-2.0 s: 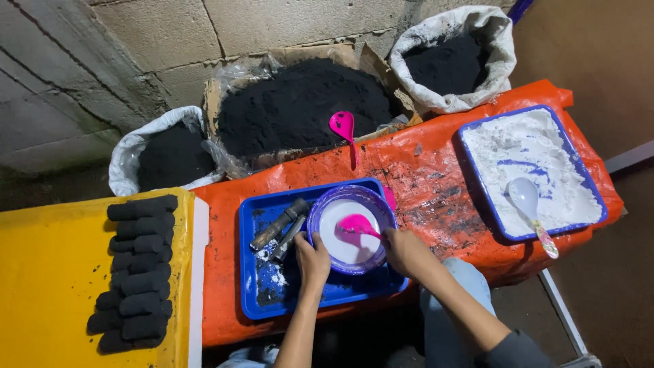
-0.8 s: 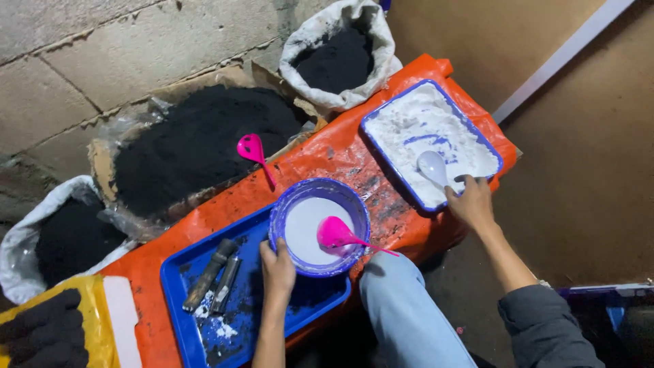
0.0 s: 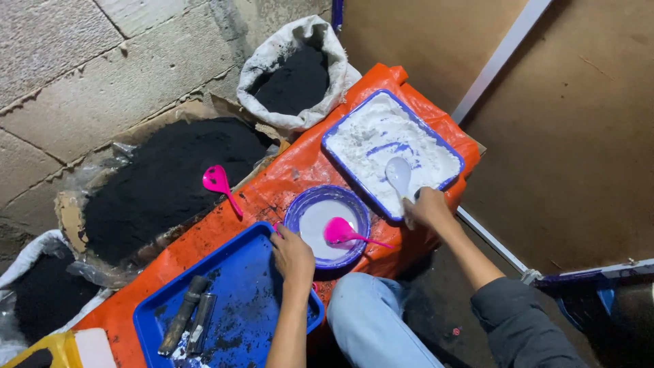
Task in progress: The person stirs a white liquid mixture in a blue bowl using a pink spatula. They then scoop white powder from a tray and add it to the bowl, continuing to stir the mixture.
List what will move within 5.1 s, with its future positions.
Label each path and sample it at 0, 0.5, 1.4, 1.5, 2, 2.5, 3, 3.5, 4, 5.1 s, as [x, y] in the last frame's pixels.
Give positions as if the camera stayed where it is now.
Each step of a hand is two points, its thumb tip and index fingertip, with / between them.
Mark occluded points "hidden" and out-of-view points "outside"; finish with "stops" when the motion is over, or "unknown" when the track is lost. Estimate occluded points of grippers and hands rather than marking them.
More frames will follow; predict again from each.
round blue-purple bowl: [327, 226] [330, 228] [325, 229] [325, 229] [329, 230] [327, 229] [326, 227] [329, 230] [328, 231] [264, 290]
pink spatula: [346, 232] [346, 232] [346, 232] [346, 232] [346, 232] [346, 232] [346, 232] [346, 232] [346, 232] [292, 283]
white spoon with patterned handle: [401, 181] [397, 171] [387, 168] [383, 170] [384, 169] [340, 200] [326, 206] [348, 189] [409, 181] [408, 188]
left hand: [297, 235]/[280, 227] [322, 200]/[316, 189] [346, 186]/[343, 176] [343, 188]/[340, 178] [315, 201]/[312, 188] [289, 227]/[284, 213] [287, 239]/[283, 226] [295, 246]/[284, 241] [309, 253]/[288, 245] [222, 318]/[218, 313]
right hand: [404, 203]/[416, 204] [411, 188]/[418, 189] [397, 187]/[397, 183] [396, 187]/[396, 183] [394, 188]/[395, 185] [366, 210]/[362, 204] [353, 223]/[347, 214] [371, 205]/[369, 199] [410, 200]/[419, 191] [317, 296]/[310, 281]

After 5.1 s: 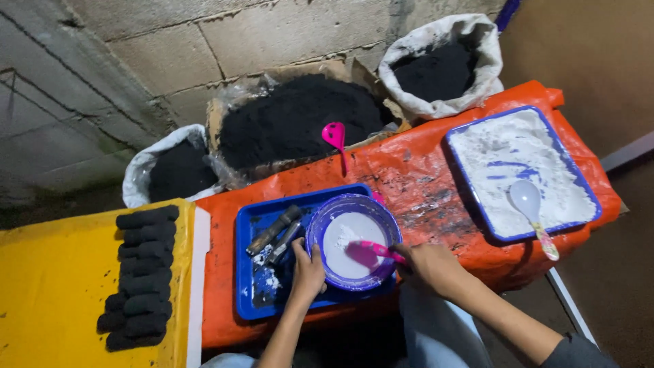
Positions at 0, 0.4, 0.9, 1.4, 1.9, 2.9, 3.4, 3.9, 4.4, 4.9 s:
round blue-purple bowl: [354, 241] [330, 247] [330, 248] [332, 248] [332, 249] [330, 248] [332, 246] [333, 246] [332, 247] [330, 250]
pink spatula: [376, 248] [362, 231] [348, 264] [354, 238] [360, 236] [341, 239] [341, 260] [351, 241] [339, 250] [354, 256]
left hand: [314, 245]/[308, 241] [293, 258]/[288, 255] [295, 256]/[289, 255] [298, 256]/[292, 256] [299, 259]/[292, 257] [298, 256]/[294, 257] [299, 255]/[298, 256] [299, 255]/[297, 256] [298, 257]/[296, 250] [295, 257]/[294, 249]
right hand: [401, 268]/[398, 253] [375, 257]/[379, 245] [358, 273]/[368, 284] [368, 256]/[366, 243] [369, 252]/[367, 246] [355, 256]/[353, 250] [363, 277]/[353, 264] [373, 250]/[374, 247] [367, 272]/[351, 250] [381, 276]/[368, 258]

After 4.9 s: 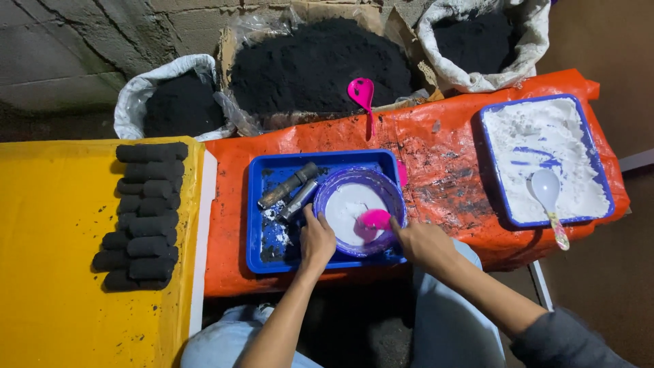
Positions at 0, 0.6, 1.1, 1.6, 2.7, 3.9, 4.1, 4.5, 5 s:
pink spatula: [377, 220] [353, 206] [380, 223] [353, 220] [365, 242] [356, 230] [355, 212] [385, 220] [356, 231]
right hand: [408, 242]/[394, 224] [382, 227]/[368, 206] [405, 242]/[398, 229] [381, 241]/[369, 219] [399, 261]/[381, 234] [385, 247]/[374, 232] [385, 224]/[376, 207] [408, 236]/[404, 228] [384, 248]/[375, 236]

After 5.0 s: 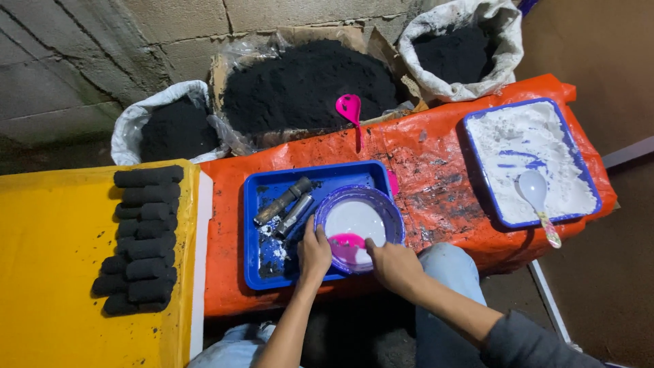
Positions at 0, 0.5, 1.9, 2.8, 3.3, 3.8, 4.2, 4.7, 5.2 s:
pink spatula: [350, 241] [375, 224] [383, 235] [347, 219] [377, 226] [361, 260] [346, 230] [373, 224] [359, 259]
right hand: [379, 257]/[369, 245] [397, 238]/[394, 229] [406, 254]/[405, 250] [373, 234]/[368, 217] [393, 238]/[392, 242] [390, 283]/[374, 256] [373, 248]/[349, 225] [393, 243]/[382, 230] [389, 278]/[372, 257]

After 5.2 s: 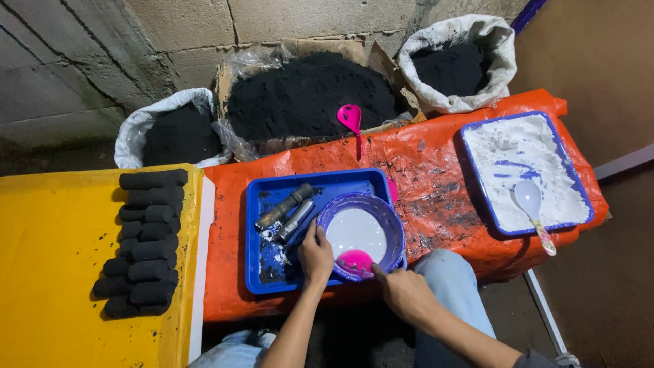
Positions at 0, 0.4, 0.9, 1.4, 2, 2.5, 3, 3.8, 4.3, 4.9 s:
pink spatula: [359, 263] [349, 233] [382, 235] [355, 252] [376, 232] [363, 260] [367, 220] [348, 242] [381, 225] [366, 219]
right hand: [389, 282]/[371, 261] [371, 249]/[363, 234] [408, 259]/[412, 253] [381, 276]/[382, 274] [401, 250]/[402, 255] [389, 282]/[389, 282] [392, 234]/[394, 238] [369, 268]/[373, 264] [397, 239]/[409, 252] [384, 242]/[390, 240]

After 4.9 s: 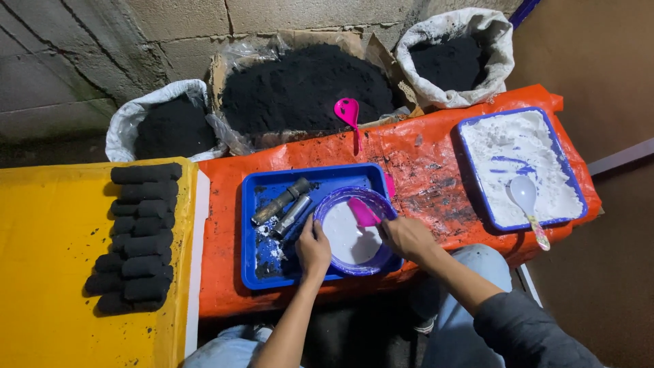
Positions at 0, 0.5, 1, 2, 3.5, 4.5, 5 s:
pink spatula: [365, 214] [357, 253] [379, 207] [382, 230] [372, 206] [372, 217] [359, 205]
right hand: [383, 237]/[389, 234] [385, 275]/[384, 263] [395, 235]/[388, 213] [415, 259]/[396, 234] [399, 227]/[387, 213] [397, 241]/[389, 233] [371, 220]/[367, 217]

